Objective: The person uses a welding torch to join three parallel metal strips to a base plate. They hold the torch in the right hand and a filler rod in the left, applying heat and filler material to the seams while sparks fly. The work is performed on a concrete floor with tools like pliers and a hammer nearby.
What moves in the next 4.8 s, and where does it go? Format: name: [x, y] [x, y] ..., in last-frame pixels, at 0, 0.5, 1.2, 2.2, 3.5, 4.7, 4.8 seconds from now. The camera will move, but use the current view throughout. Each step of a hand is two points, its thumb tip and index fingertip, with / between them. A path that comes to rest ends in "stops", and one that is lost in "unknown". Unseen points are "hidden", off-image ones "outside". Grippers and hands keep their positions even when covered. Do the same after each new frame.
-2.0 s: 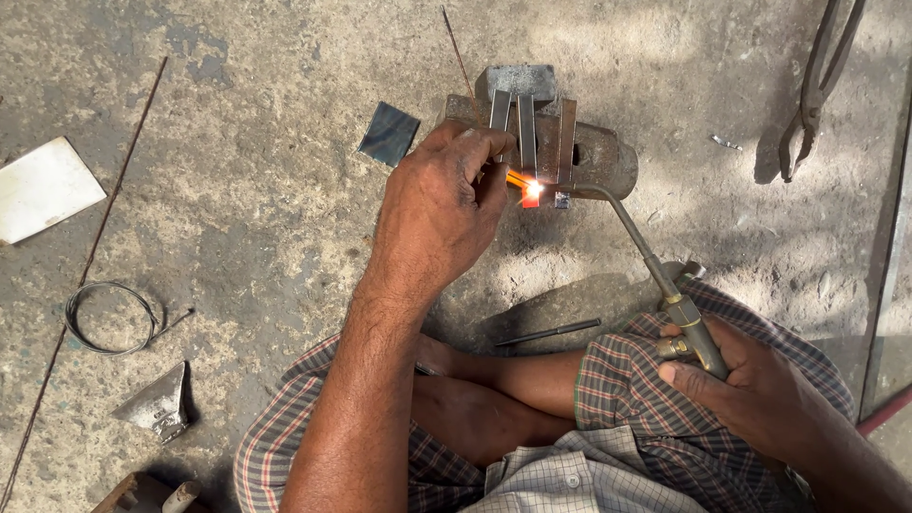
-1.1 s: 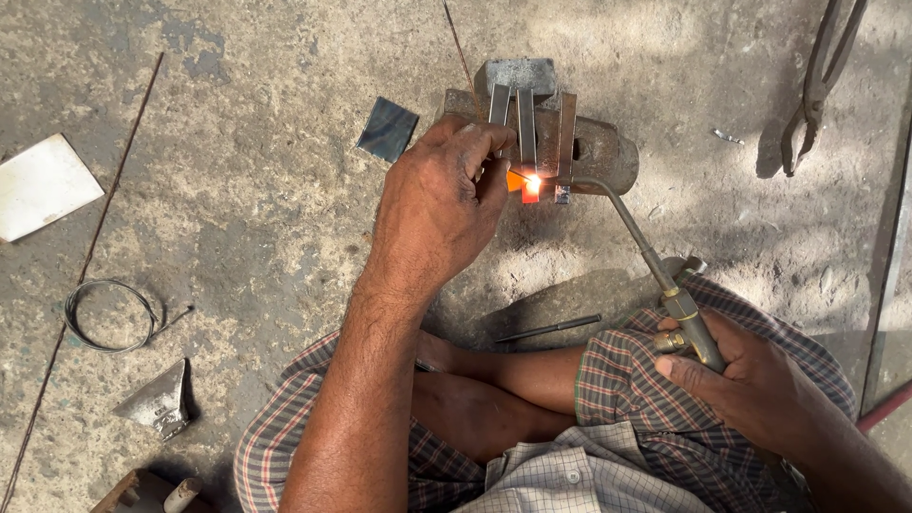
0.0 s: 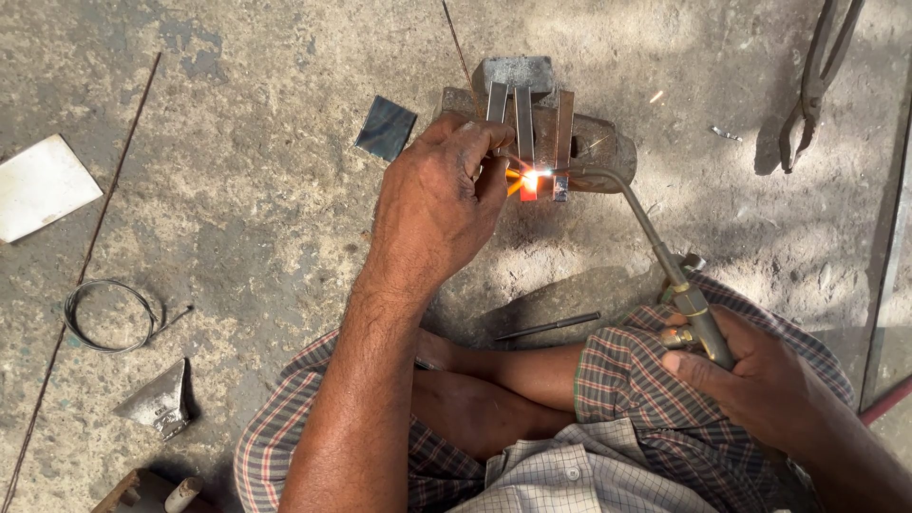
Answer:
gas welding torch: [681, 285] [706, 287] [685, 274] [676, 270] [693, 257] [681, 266] [680, 264]
thin filler rod: [475, 97] [451, 94] [395, 87] [421, 89] [426, 91] [433, 94] [433, 96]
left hand: [502, 167]/[502, 136] [486, 135]/[481, 105] [368, 75]/[382, 60] [404, 70]/[415, 58] [408, 72]/[418, 60] [416, 76]/[422, 63] [417, 76]/[423, 66]
right hand: [665, 357]/[679, 342] [689, 356]/[702, 334] [666, 369]/[675, 331] [660, 363]/[665, 323] [675, 351]/[686, 316] [667, 338]/[690, 334] [666, 337]/[682, 327]

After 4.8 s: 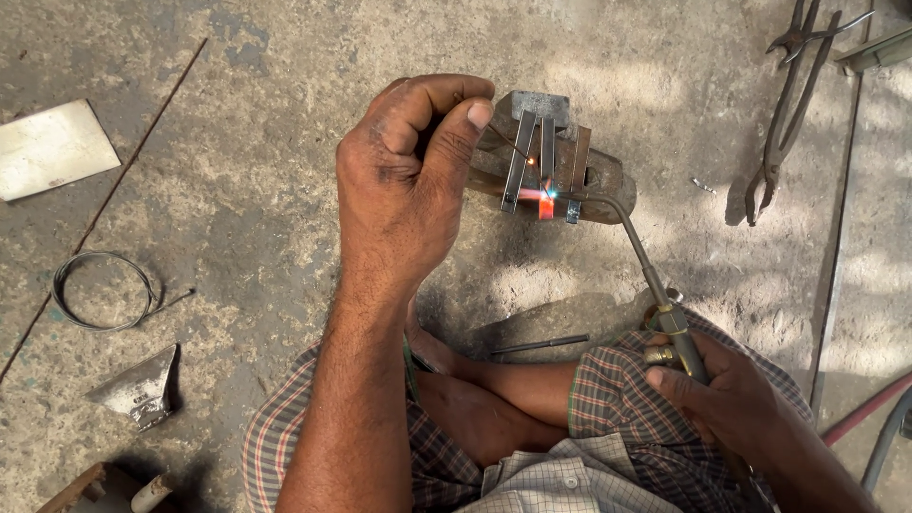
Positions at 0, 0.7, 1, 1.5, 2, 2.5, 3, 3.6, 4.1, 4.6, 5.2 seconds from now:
thin filler rod: [490, 127] [482, 124] [476, 121] stops
left hand: [482, 108]/[484, 99] [471, 106]/[476, 95] [463, 104]/[471, 95] stops

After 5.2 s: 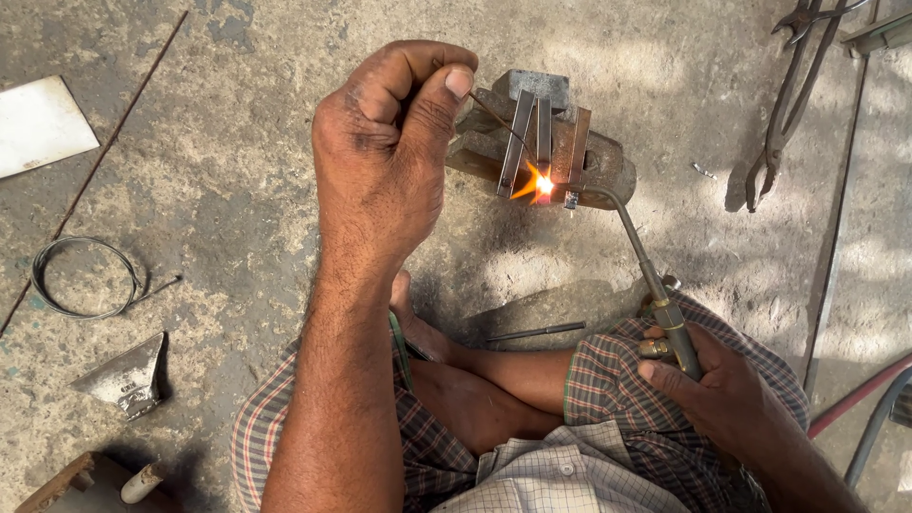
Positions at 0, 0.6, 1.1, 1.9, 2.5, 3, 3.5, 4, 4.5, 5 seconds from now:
thin filler rod: [473, 97] [472, 107] [483, 113] [449, 93] stops
left hand: [458, 76]/[465, 71] [460, 86]/[467, 81] [474, 94]/[480, 87] [436, 70]/[443, 78] [438, 69]/[442, 73] [439, 72]/[443, 77] [438, 69]/[443, 70] [435, 71]/[443, 74] stops

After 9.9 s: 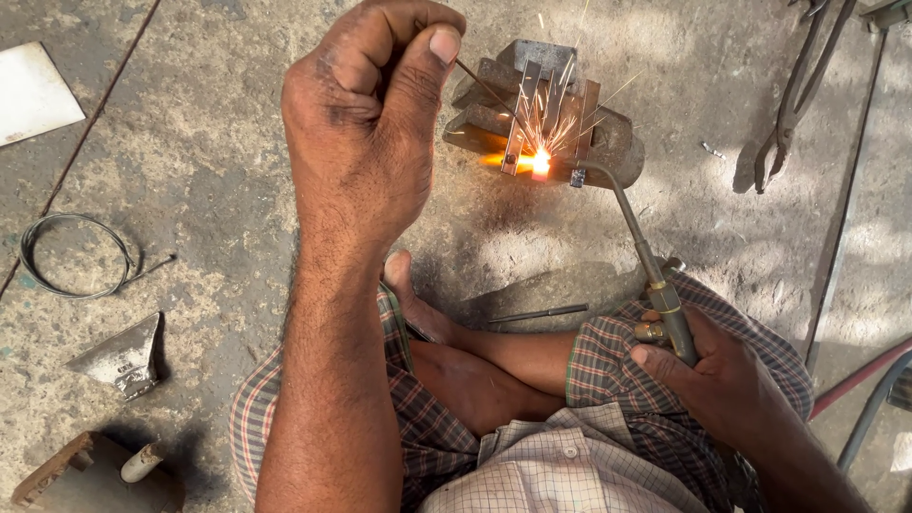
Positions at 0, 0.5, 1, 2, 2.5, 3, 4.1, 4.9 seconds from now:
right hand: [635, 347]/[649, 341] [631, 348]/[650, 337] [632, 347]/[648, 326] [629, 349]/[648, 329] [630, 350]/[647, 323] [630, 349]/[643, 322] [630, 350]/[650, 320] [635, 358]/[654, 332]

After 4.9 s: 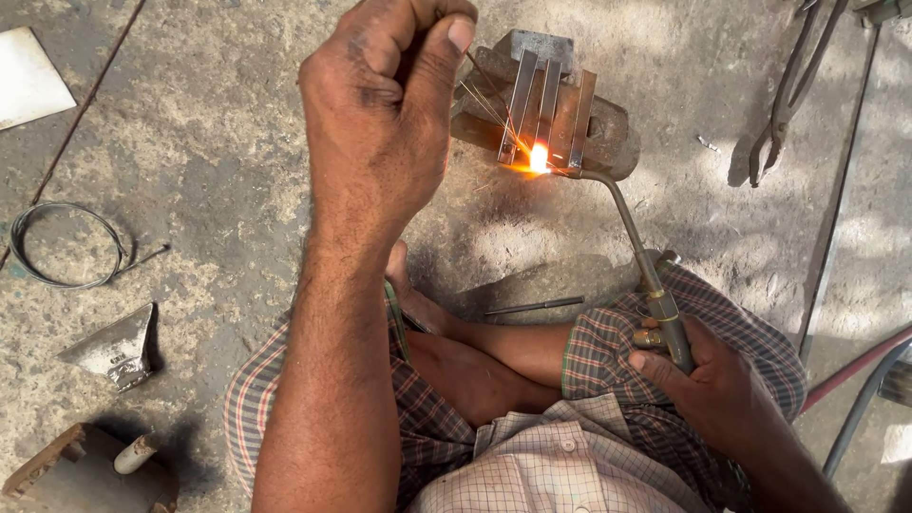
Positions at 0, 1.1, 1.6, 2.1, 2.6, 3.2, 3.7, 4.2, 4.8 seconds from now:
thin filler rod: [470, 57] [478, 57] [482, 60] [488, 55] [492, 53] [500, 50] [503, 53] [505, 53] [482, 58]
left hand: [460, 22]/[464, 32] [459, 21]/[466, 44] [451, 25]/[454, 64] [453, 28]/[459, 51] [459, 23]/[468, 58] [462, 24]/[474, 58] [464, 26]/[475, 58] [470, 25]/[478, 56] [462, 11]/[465, 53]

